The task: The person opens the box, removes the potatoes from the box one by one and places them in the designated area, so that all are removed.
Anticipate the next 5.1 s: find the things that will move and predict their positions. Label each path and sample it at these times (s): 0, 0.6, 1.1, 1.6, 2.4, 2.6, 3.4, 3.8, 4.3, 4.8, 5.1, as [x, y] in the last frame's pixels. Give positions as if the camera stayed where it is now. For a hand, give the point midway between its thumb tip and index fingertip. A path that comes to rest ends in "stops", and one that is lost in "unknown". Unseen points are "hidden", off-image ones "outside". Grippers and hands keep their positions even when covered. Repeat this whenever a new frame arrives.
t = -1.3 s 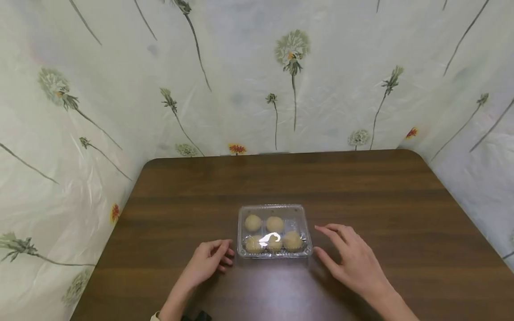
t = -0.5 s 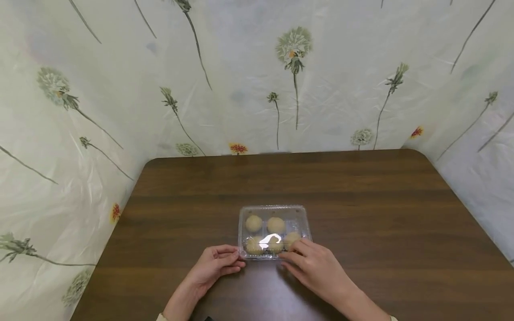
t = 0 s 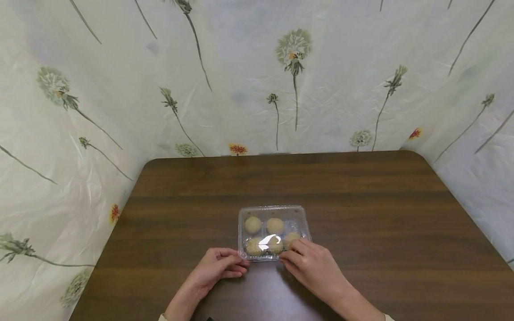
clear plastic clamshell box: [274, 233] [274, 232] [274, 231] [274, 230] [274, 230] [274, 215] stops
left hand: [254, 254] [255, 253] [255, 252] [256, 251] [255, 252] [254, 248] [254, 244] stops
right hand: [291, 255] [290, 253] [291, 251] [291, 249] [304, 228] [322, 232] [315, 242] [305, 237] [300, 236] [306, 242] [304, 244]

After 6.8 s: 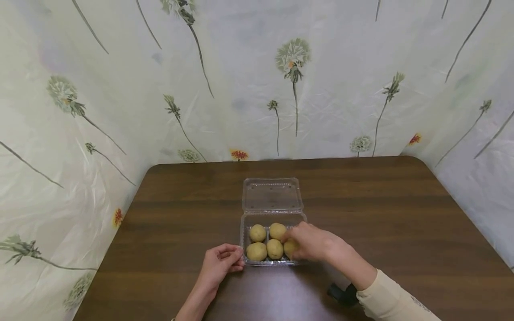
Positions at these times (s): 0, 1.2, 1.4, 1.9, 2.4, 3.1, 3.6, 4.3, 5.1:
small oval yellow potato: [292, 248] [297, 245] [299, 244] [302, 240] [307, 233] [316, 221] [323, 217] [330, 215] [330, 213]
right hand: [296, 247] [301, 239] [305, 237] [309, 232] [315, 225] [324, 213] [330, 209] [334, 207] [334, 206]

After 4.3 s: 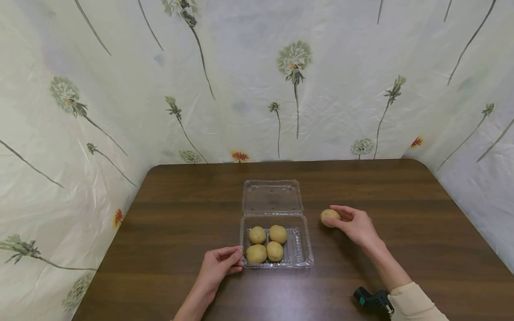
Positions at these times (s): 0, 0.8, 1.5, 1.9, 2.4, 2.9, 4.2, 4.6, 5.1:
right hand: [335, 209] [335, 208] [337, 206] [338, 206] [341, 209] [346, 213] [330, 234] [323, 231] [314, 229]

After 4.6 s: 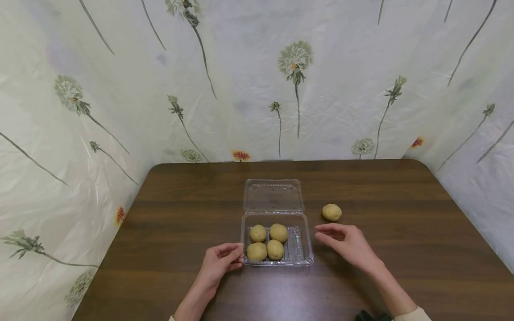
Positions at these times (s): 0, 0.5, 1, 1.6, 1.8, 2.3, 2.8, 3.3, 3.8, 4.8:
right hand: [324, 230] [315, 228] [308, 225] [300, 224] [297, 224] [290, 220] [289, 222] [286, 224] [284, 227] [281, 229]

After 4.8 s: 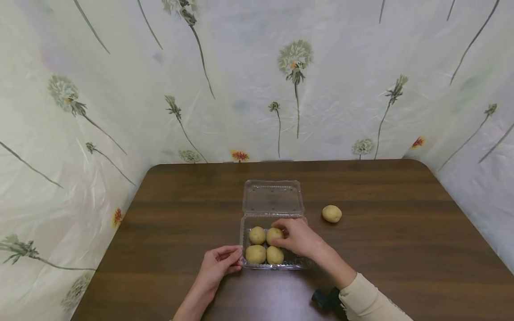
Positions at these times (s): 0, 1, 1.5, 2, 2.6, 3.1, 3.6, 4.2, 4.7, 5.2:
small round yellow potato: [275, 236] [275, 235] [276, 233] [279, 233] [280, 234] [284, 234] [290, 235] [295, 235] [300, 235] [305, 235]
right hand: [281, 231] [280, 230] [282, 226] [287, 227] [289, 227] [292, 228] [299, 228] [304, 228] [308, 227] [314, 227]

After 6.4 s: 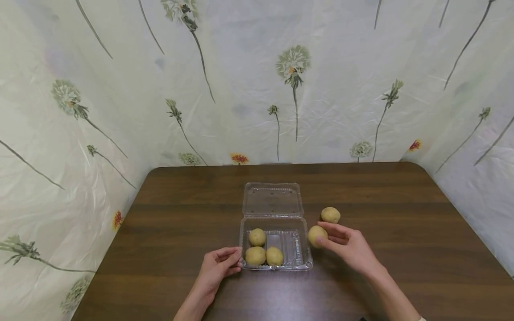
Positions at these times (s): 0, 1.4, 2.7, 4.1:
small round yellow potato: [317, 236] [334, 235] [347, 230] [349, 223]
right hand: [326, 229] [342, 227] [354, 222] [357, 214]

